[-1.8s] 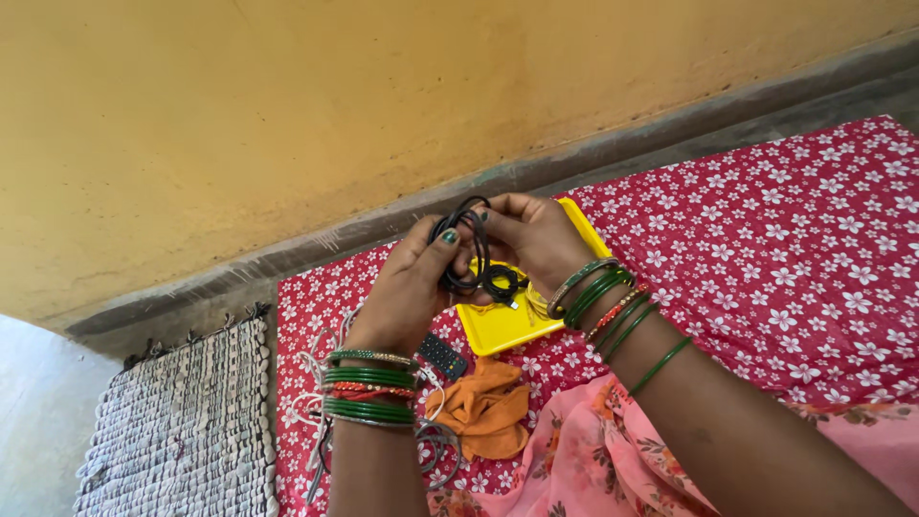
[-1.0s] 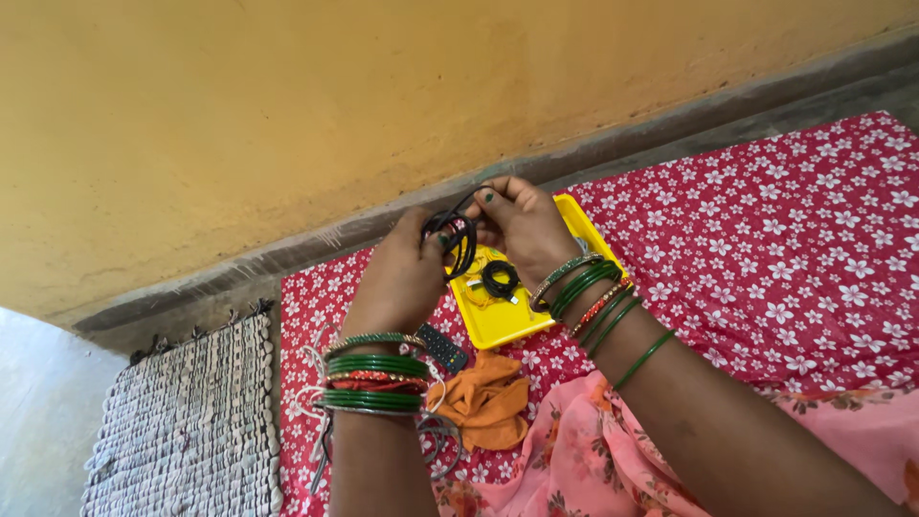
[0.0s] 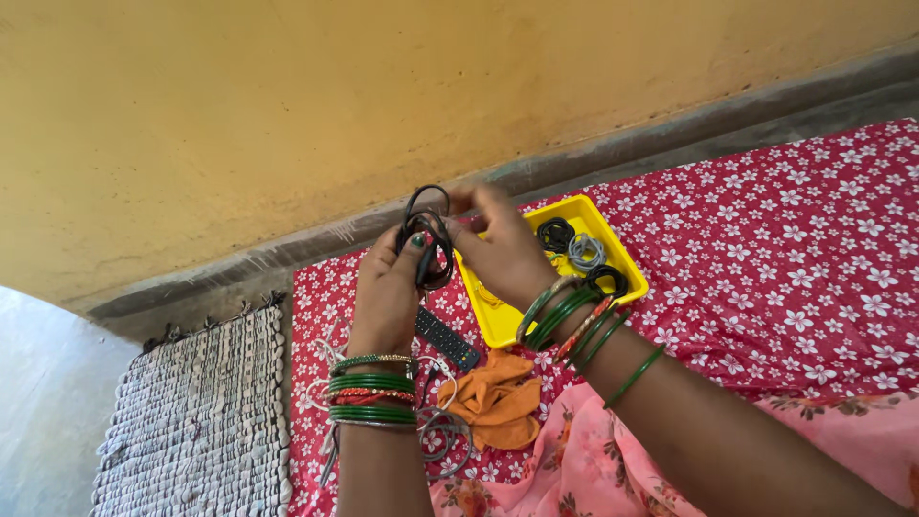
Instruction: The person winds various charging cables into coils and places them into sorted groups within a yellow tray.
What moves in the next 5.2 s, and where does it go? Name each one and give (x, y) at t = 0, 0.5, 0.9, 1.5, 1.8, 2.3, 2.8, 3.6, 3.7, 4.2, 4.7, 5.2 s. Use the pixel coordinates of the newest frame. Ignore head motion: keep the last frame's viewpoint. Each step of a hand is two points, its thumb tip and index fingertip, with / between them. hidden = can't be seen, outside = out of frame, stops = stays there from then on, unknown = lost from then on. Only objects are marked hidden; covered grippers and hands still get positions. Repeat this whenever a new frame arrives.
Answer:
black cable: (427, 241) (420, 221) (399, 215) (419, 221) (431, 233) (428, 242) (440, 236) (405, 273) (409, 270) (440, 267) (451, 262) (440, 251)
left hand: (418, 238)/(432, 226) (414, 222)/(427, 213) (371, 203)/(390, 206) (395, 215)/(406, 202) (408, 229)/(425, 223) (414, 233)/(429, 226) (422, 235)/(424, 227) (374, 255)/(391, 272) (372, 247)/(390, 264) (402, 247)/(421, 249) (423, 245)/(434, 243) (415, 250)/(427, 253)
right hand: (444, 220)/(442, 196) (438, 254)/(430, 233) (509, 148)/(502, 146) (460, 242)/(438, 223) (477, 216)/(463, 205) (450, 227)/(436, 224) (454, 258)/(445, 225) (453, 270)/(450, 266) (462, 260)/(456, 255) (462, 262)/(440, 263) (461, 250)/(455, 236) (458, 239)/(443, 229)

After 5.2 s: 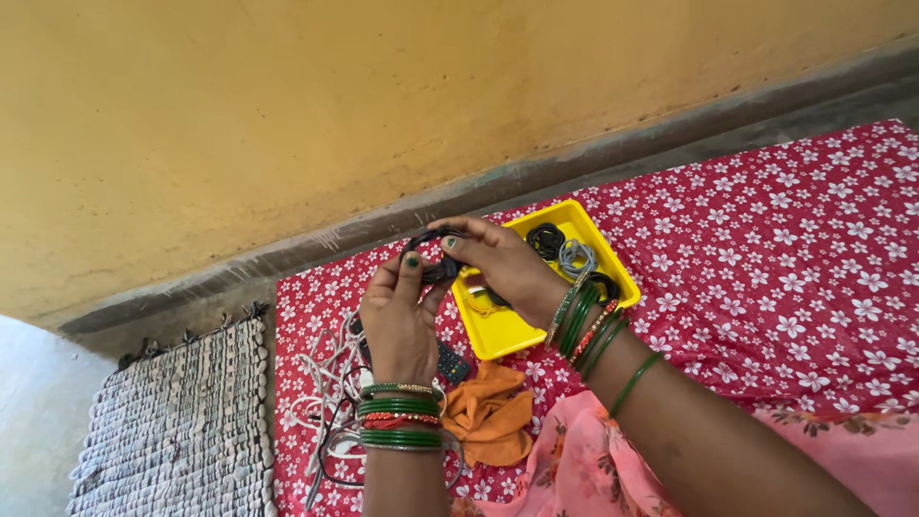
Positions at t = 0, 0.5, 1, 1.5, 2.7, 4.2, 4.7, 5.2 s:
black cable: (435, 258) (443, 245) (482, 280) (449, 272) (451, 284) (464, 278) (460, 274) (449, 293)
left hand: (409, 259)/(421, 261) (418, 253)/(425, 243) (472, 279)/(478, 276) (440, 262)/(436, 271) (442, 279)/(444, 280) (462, 273)/(456, 257) (449, 277)/(440, 259) (436, 278)/(427, 278)
right hand: (454, 247)/(438, 236) (484, 234)/(473, 212) (470, 237)/(462, 220) (491, 237)/(484, 216) (471, 295)/(463, 264) (475, 254)/(468, 244) (492, 240)/(475, 242) (461, 284)/(445, 279)

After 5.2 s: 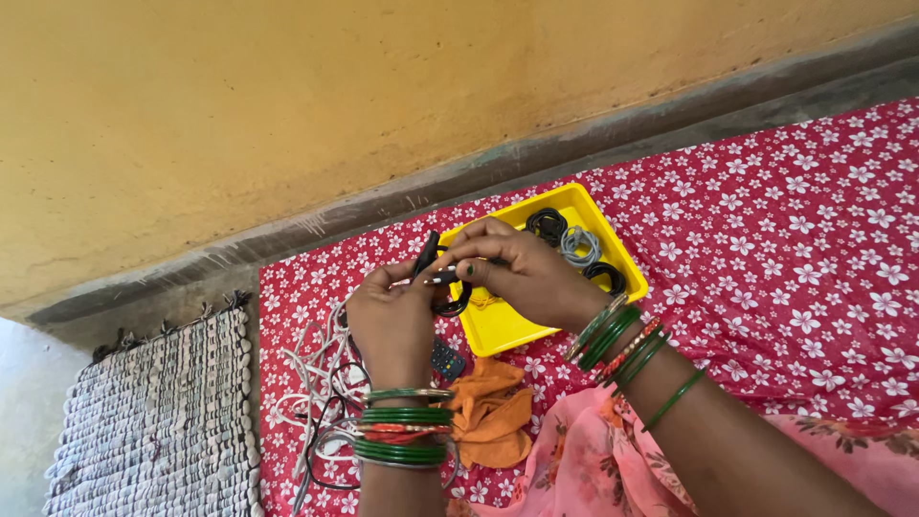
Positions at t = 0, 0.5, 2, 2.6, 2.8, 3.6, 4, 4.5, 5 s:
black cable: (444, 281) (456, 282) (460, 293) (491, 322) (507, 322) (514, 346) (508, 335) (491, 352) (491, 352)
left hand: (430, 266)/(420, 266) (428, 278)/(432, 266) (439, 293)/(438, 281) (470, 325)/(467, 314) (478, 334)/(477, 318) (507, 364)/(513, 349) (529, 335)/(538, 338) (485, 356)/(475, 341) (438, 453)/(412, 465)
right hand: (457, 273)/(440, 267) (470, 298)/(460, 255) (455, 312)/(440, 270) (490, 334)/(482, 297) (514, 339)/(501, 300) (531, 358)/(520, 331) (530, 360)/(521, 339) (496, 371)/(490, 351) (433, 466)/(427, 454)

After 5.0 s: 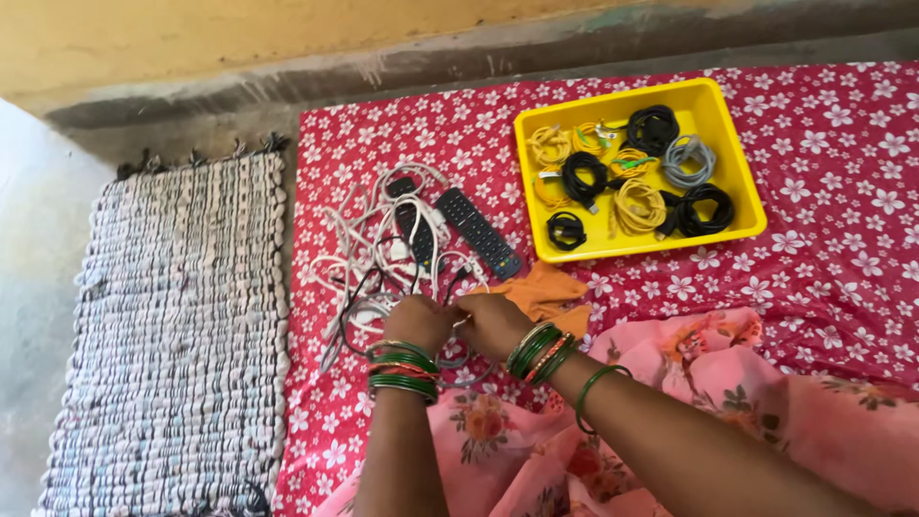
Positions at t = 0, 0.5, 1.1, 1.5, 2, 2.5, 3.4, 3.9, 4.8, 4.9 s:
long grey cable: (454, 359) (421, 360) (505, 241) (552, 104) outside (631, 103) (679, 107) outside (753, 93) (796, 79)
left hand: (465, 317)/(436, 324) (456, 337)/(453, 340) (468, 134)/(476, 138) (387, 15)/(409, 28) (592, 13)/(600, 40) outside/(530, 32) outside outside outside/(578, 44) outside/(581, 19)
right hand: (460, 327)/(455, 316) (467, 338)/(461, 332) (477, 114)/(470, 110) (520, 29)/(515, 70) outside outside (552, 5)/(541, 35) (503, 101)/(524, 120) outside outside

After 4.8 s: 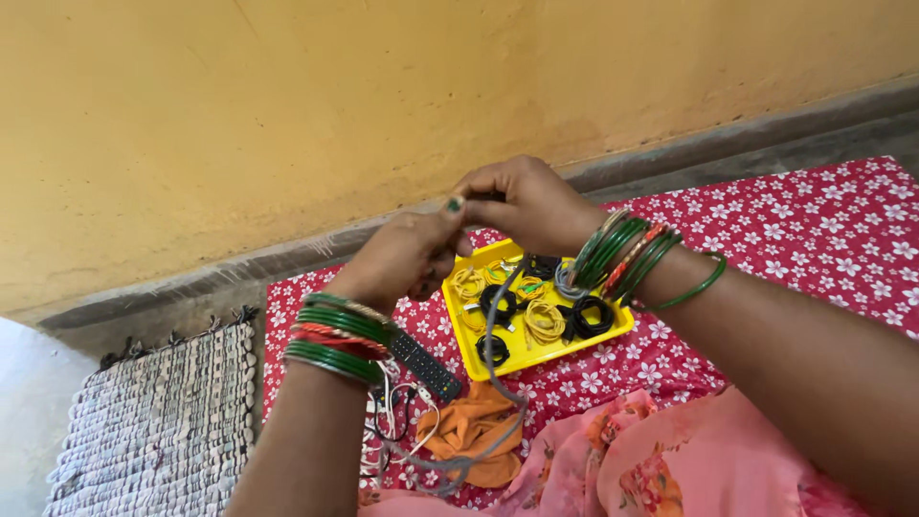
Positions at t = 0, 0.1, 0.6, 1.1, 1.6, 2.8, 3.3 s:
long grey cable: (492, 316) (495, 315) (407, 224) (352, 254) (384, 286) (401, 234) (398, 262)
left hand: (453, 206)/(458, 252) (445, 205)/(451, 242) (358, 158)/(392, 178) (302, 188)/(338, 196) (366, 225)/(382, 240) (361, 190)/(389, 218) (377, 175)/(395, 191)
right hand: (455, 216)/(453, 213) (454, 210)/(439, 212) (426, 231)/(431, 255) (400, 266)/(407, 262) (390, 292)/(378, 274) (417, 217)/(399, 229) (395, 274)/(398, 276)

